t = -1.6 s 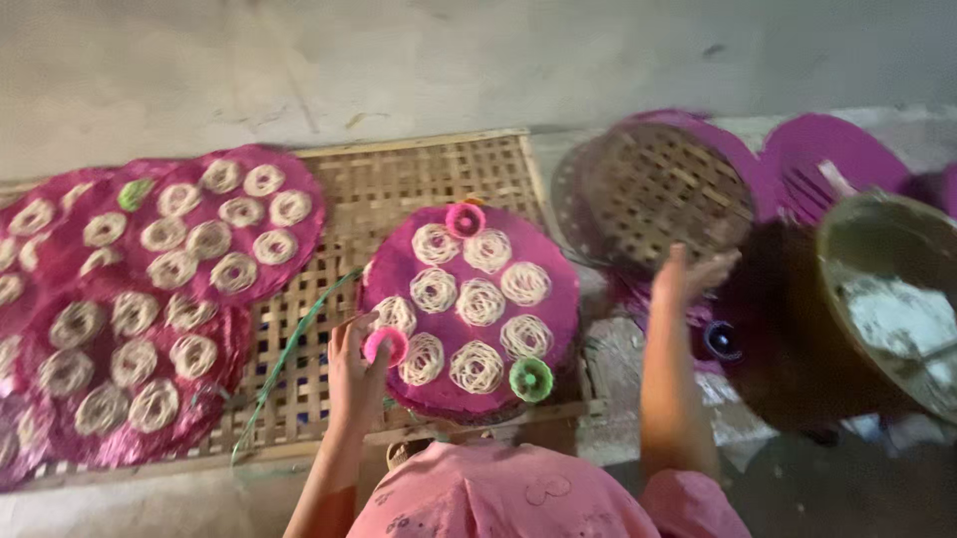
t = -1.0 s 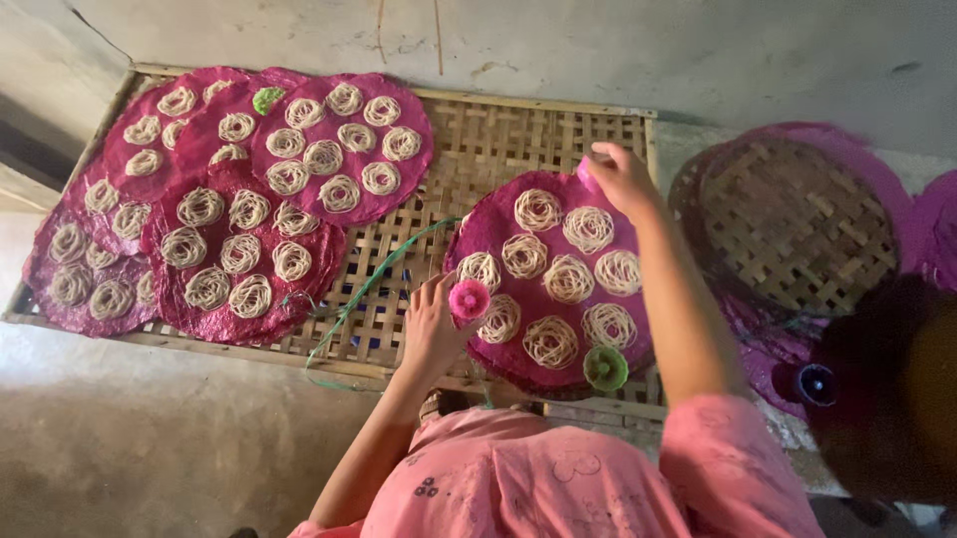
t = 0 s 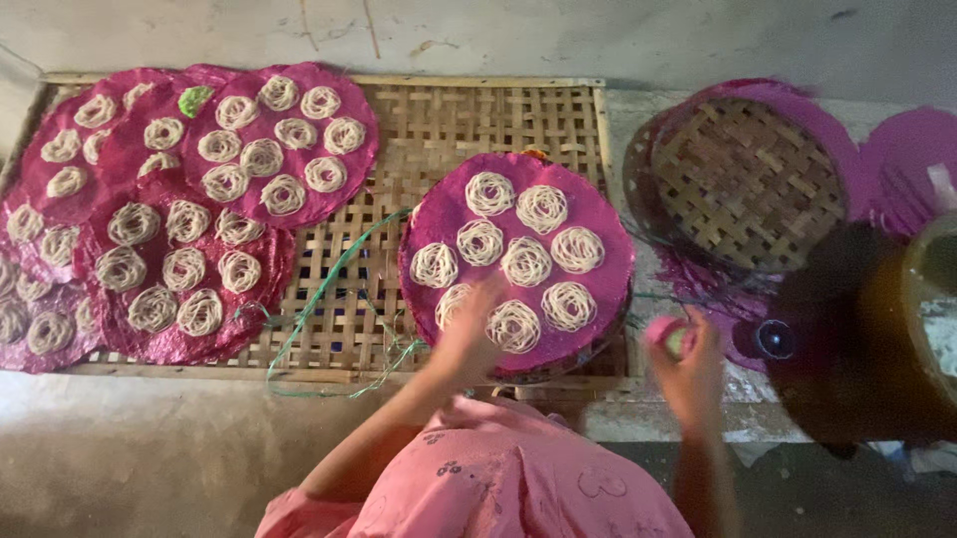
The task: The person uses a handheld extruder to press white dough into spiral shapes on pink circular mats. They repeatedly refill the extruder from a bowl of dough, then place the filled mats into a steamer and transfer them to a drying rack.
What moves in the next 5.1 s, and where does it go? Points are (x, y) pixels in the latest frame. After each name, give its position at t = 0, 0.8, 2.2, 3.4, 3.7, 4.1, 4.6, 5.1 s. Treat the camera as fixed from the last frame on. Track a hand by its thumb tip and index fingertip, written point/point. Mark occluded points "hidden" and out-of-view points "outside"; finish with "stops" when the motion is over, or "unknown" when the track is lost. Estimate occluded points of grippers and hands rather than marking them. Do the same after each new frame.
magenta mat with cream spirals: (516, 262) (509, 255) (260, 264) stops
small orange plastic cup: hidden hidden hidden (519, 154) (520, 141) (581, 262) (580, 344) (706, 326)
small pale green plastic cup: hidden hidden hidden (589, 255) (580, 256) (569, 258) hidden hidden
small dark red plastic cup: hidden hidden hidden (428, 288) (385, 288) (434, 301) hidden hidden
left hand: (494, 347)/(502, 279) (407, 276)/(396, 275) (296, 278)/(317, 263) (439, 304)/(418, 265) (407, 302)/(381, 263) (452, 323)/(422, 268) (546, 376)/(550, 294) (398, 265)/(385, 239)
right hand: (649, 344)/(691, 312) (599, 223)/(609, 200) (586, 222)/(617, 200) (568, 159)/(615, 118) (501, 144)/(522, 96) (575, 276)/(593, 225) (564, 361)/(593, 314) (625, 277)/(651, 253)

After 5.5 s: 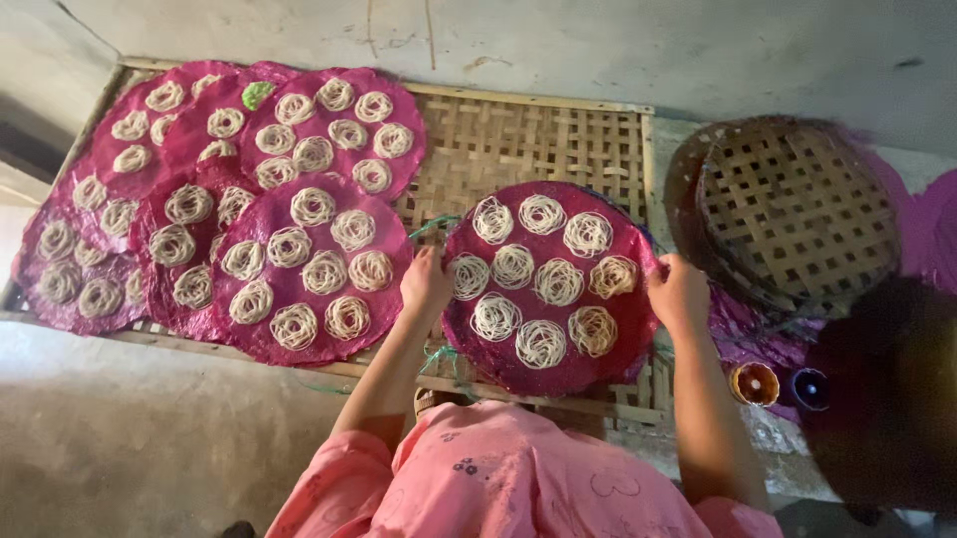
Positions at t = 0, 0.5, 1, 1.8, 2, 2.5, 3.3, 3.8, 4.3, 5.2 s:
round woven bamboo tray: hidden hidden hidden (551, 282) (551, 282) (554, 304) (802, 226) stops
crimson mat with cream spirals: (550, 287) (576, 292) (576, 286) (421, 143) stops
small yellow plastic cup: hidden hidden hidden hidden hidden hidden (499, 215) hidden hidden (731, 390)
small purple plastic cup: hidden hidden hidden hidden hidden hidden (646, 245) (488, 191) (591, 272) (748, 396)
left hand: (452, 259)/(441, 247) (488, 241)/(477, 226) (492, 222)/(485, 212) (283, 114)/(281, 114) (382, 241)/(393, 232) (453, 308)/(452, 288) (480, 236)/(467, 205) (399, 320)/(390, 297) (423, 323)/(416, 299) (414, 294)/(412, 276)
right hand: (648, 264)/(659, 259) (687, 295)/(700, 289) (682, 279)/(697, 272) (568, 80)/(609, 39) (615, 208)/(642, 176) (672, 323)/(696, 319) (612, 225)/(651, 185) (477, 195)/(491, 164) (543, 412)/(524, 368) (718, 397)/(758, 352)

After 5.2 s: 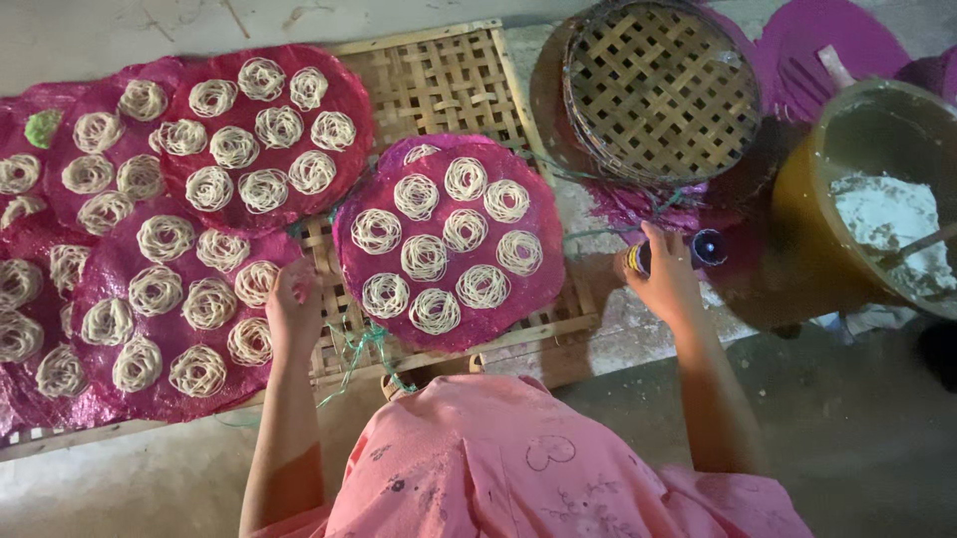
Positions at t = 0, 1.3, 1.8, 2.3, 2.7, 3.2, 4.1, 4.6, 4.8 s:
bamboo tray with green strings: hidden (494, 273) (494, 273) (445, 248) (502, 251) (819, 361) outside outside outside
magenta mat with cream spirals: (447, 242) (378, 180) (248, 258) (248, 258) (248, 258) (248, 258) hidden hidden hidden
small yellow plastic cup: (634, 260) (619, 234) hidden hidden hidden hidden hidden hidden hidden
small purple plastic cup: (644, 259) (595, 248) (595, 248) (595, 248) hidden hidden hidden hidden hidden
left hand: (316, 278)/(307, 261) (252, 166)/(248, 158) (230, 298)/(243, 290) (386, 330)/(377, 312) (434, 362)/(439, 342) (567, 367)/(547, 323) (948, 369)/(927, 344) outside/(927, 322) outside
right hand: (629, 271)/(648, 218) (484, 135)/(492, 135) (492, 234)/(509, 208) (541, 255)/(554, 249) (608, 287)/(628, 267) outside outside outside outside

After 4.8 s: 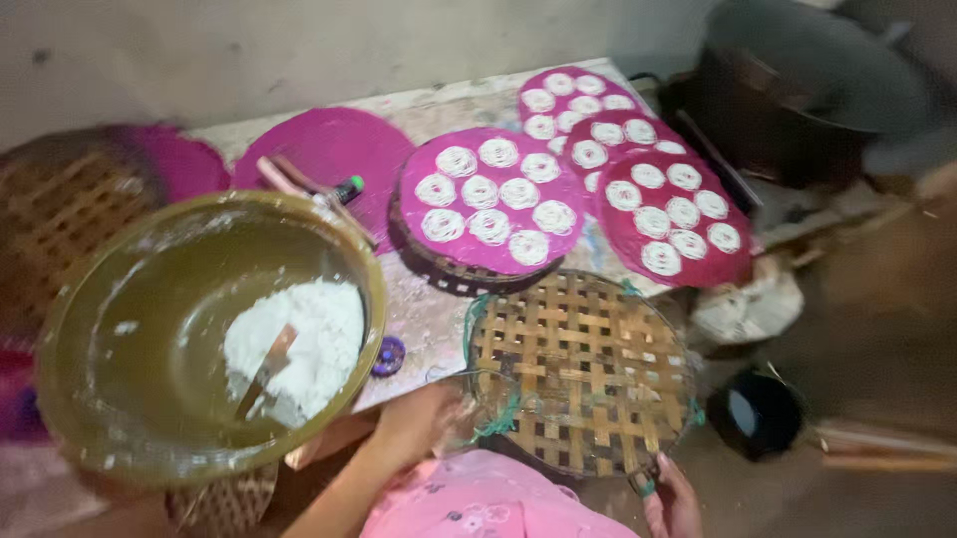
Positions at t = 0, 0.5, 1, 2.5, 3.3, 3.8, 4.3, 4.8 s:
bamboo tray with green strings: (580, 374) (552, 370) (569, 371) (513, 333) (503, 359) (504, 302) (485, 255) (501, 262)
magenta mat with white spirals: (490, 199) (490, 199) (490, 199) (479, 178) (516, 259) (510, 206) (455, 184) (457, 202)
left hand: (457, 412)/(459, 393) (455, 306)/(447, 290) (463, 358)/(459, 326) (468, 217)/(465, 198) (463, 309)/(435, 277) (400, 254)/(406, 245) (390, 239)/(375, 242) (382, 257)/(365, 257)
right hand: (665, 451)/(651, 442) (612, 456)/(610, 441) (607, 466)/(639, 458) (583, 416)/(600, 390) (593, 327)/(601, 293) (594, 261)/(604, 230) (542, 205)/(537, 185) (609, 136)/(619, 98)

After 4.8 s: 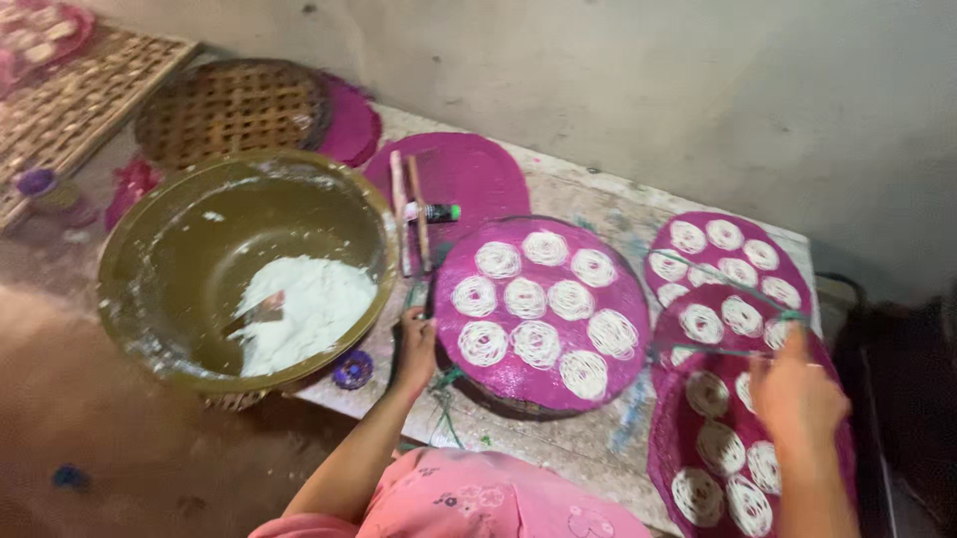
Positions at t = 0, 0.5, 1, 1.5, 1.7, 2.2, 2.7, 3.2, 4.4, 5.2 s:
magenta mat with white spirals: (540, 312) (557, 282) stops
small orange plastic cup: hidden hidden hidden hidden hidden (418, 354) (435, 374) (423, 403) stops
small yellow plastic cup: hidden hidden hidden (68, 166) (184, 196) (446, 344) (467, 358) (509, 364) (493, 235) (493, 235)
small green plastic cup: hidden hidden hidden hidden hidden (439, 350) (458, 366) (515, 403) (526, 395) (526, 395)
small purple plastic cup: (34, 182) (34, 182) (61, 173) (43, 146) (174, 167) (469, 337) (490, 355) (528, 368) hidden (661, 322)
left hand: (434, 318)/(424, 306) (265, 375)/(292, 365) (104, 184)/(3, 166) (113, 166)/(68, 144) (210, 221)/(179, 166) (453, 394)/(441, 316) (460, 416)/(448, 348) (441, 441)/(425, 382) (241, 340)/(245, 332) (191, 144)/(180, 140)
right hand: (751, 360)/(794, 328) (682, 276)/(689, 269) (529, 257)/(543, 243) (509, 265)/(518, 244) (391, 270)/(389, 215) (458, 378)/(452, 308) (480, 396)/(480, 334) (513, 396)/(521, 344) (625, 339)/(677, 308) (630, 325)/(653, 303)

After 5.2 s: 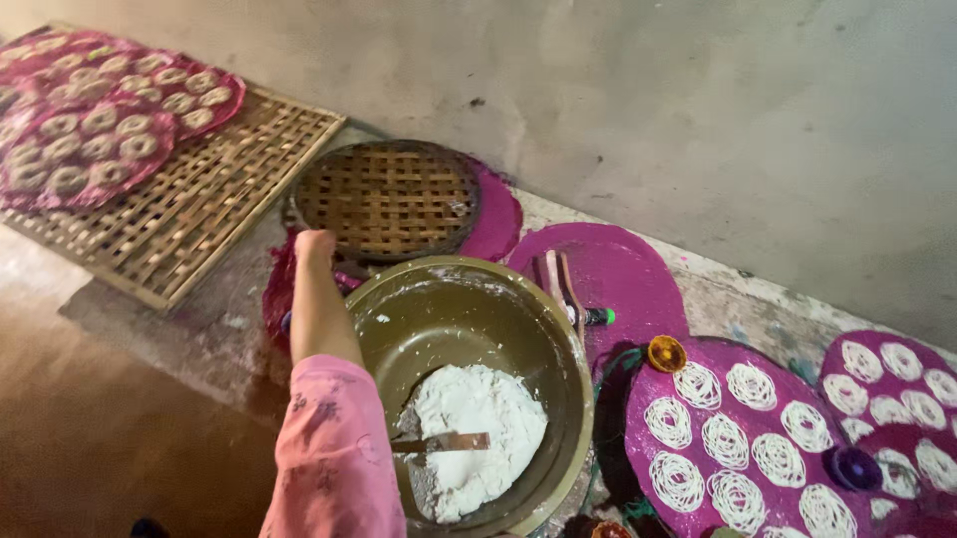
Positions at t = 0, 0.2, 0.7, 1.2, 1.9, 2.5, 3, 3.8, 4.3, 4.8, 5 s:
round woven bamboo tray: (384, 199) (385, 182) (806, 390) (729, 465) (792, 518) (792, 518) (792, 518) (792, 518) hidden hidden hidden
crimson mat with white spirals: outside outside outside outside outside outside outside (798, 436) (755, 452) stops
small orange plastic cup: (609, 531) (609, 531) (609, 531) (609, 531) (609, 531) (609, 531) (609, 531) (609, 531) (609, 531) outside outside
left hand: (336, 231)/(322, 225) (337, 194)/(329, 187) (610, 349)/(615, 321) (585, 433)/(577, 412) outside/(705, 513) outside outside (666, 377)/(648, 364) (613, 463)/(597, 432) outside/(544, 488) outside/(557, 500)
right hand: (810, 467)/(839, 445) (850, 533)/(883, 509) outside outside outside outside outside (917, 432)/(918, 436) (856, 469)/(884, 466) outside/(568, 510) outside/(627, 535)

